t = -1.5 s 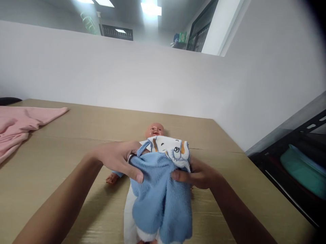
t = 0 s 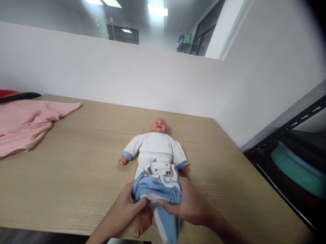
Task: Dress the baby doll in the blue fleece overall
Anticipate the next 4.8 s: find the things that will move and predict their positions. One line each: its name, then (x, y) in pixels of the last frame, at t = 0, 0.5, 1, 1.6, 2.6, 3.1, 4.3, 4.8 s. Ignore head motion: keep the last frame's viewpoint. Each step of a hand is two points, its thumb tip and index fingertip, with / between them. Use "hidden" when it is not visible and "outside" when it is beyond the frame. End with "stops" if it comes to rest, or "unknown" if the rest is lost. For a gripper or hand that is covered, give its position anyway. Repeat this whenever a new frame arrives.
blue fleece overall: (159, 190) (158, 168) (150, 201) (152, 194) (161, 188) (166, 183) (171, 191) (171, 180)
left hand: (151, 195)/(150, 187) (155, 163)/(154, 156) (137, 199)/(137, 199) (138, 192)/(140, 183) (152, 163)/(149, 151) (173, 163)/(172, 163) (163, 193)/(174, 190) (169, 186)/(170, 191)
right hand: (160, 206)/(158, 179) (163, 163)/(163, 157) (150, 202)/(151, 196) (153, 198)/(148, 186) (176, 186)/(173, 181) (176, 195)/(171, 189) (188, 195)/(176, 191) (182, 188)/(182, 175)

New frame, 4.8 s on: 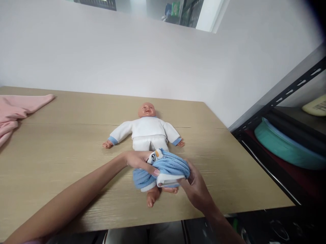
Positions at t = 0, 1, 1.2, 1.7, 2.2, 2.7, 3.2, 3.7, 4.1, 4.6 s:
blue fleece overall: (163, 168) (168, 176) (166, 171) (163, 172) (154, 174) (153, 163) (147, 167) (148, 156) stops
left hand: (161, 176)/(163, 180) (164, 184)/(168, 162) (162, 176)/(166, 165) (153, 181)/(160, 169) (145, 177)/(145, 162) (138, 154)/(137, 151) (130, 145)/(129, 149) (134, 136)/(134, 134) (137, 132)/(135, 128) (132, 134)/(135, 134)
right hand: (175, 175)/(174, 162) (178, 186)/(179, 175) (177, 177)/(178, 166) (172, 179)/(172, 166) (173, 165)/(174, 164) (168, 144)/(165, 143) (166, 145)/(167, 149) (162, 137)/(162, 138) (162, 133)/(164, 134) (168, 134)/(164, 132)

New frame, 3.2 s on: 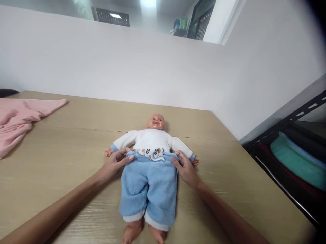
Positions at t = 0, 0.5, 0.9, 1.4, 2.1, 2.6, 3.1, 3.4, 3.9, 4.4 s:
baby doll in white clothes: (152, 153) (152, 153) (152, 153) (153, 144) (154, 145) (154, 145) (152, 146) stops
blue fleece overall: (150, 180) (153, 167) (152, 164) (152, 164) (153, 164) (155, 165) (151, 166) (150, 167) (152, 164) (153, 168)
left hand: (134, 155)/(133, 158) (139, 145)/(139, 142) (142, 140)/(141, 135) (137, 142)/(140, 142) (136, 153)/(141, 146) (137, 144)/(142, 140) (135, 139)/(137, 141) (138, 143)/(140, 143) (136, 143)/(142, 145) (135, 141)/(141, 142)
right hand: (172, 156)/(173, 160) (168, 147)/(168, 147) (168, 143)/(169, 143) (174, 144)/(170, 142) (172, 159)/(167, 149) (175, 148)/(168, 150) (173, 149)/(169, 144) (170, 151)/(168, 145) (175, 148)/(167, 147) (174, 148)/(171, 144)

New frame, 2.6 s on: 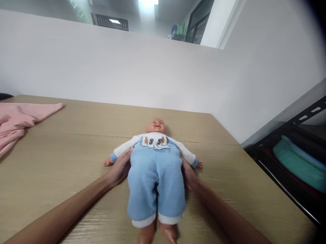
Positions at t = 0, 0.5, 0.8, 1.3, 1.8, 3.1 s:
left hand: (137, 151)/(141, 146) (134, 145)/(136, 147) (137, 150)/(140, 150) (136, 150)/(142, 151) (135, 148)/(140, 148) (132, 149)/(132, 148)
right hand: (177, 154)/(169, 156) (175, 155)/(170, 150) (171, 157)/(169, 151) (177, 154)/(168, 153) (176, 155)/(172, 150) (130, 148)/(126, 147)

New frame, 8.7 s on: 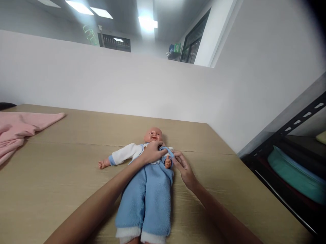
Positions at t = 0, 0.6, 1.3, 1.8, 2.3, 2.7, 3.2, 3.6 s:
left hand: (166, 149)/(164, 151) (169, 151)/(167, 149) (161, 146)/(163, 143) (163, 147)/(164, 145) (162, 148)/(165, 146) (170, 155)/(169, 155) (173, 164)/(172, 162) (171, 157)/(172, 153)

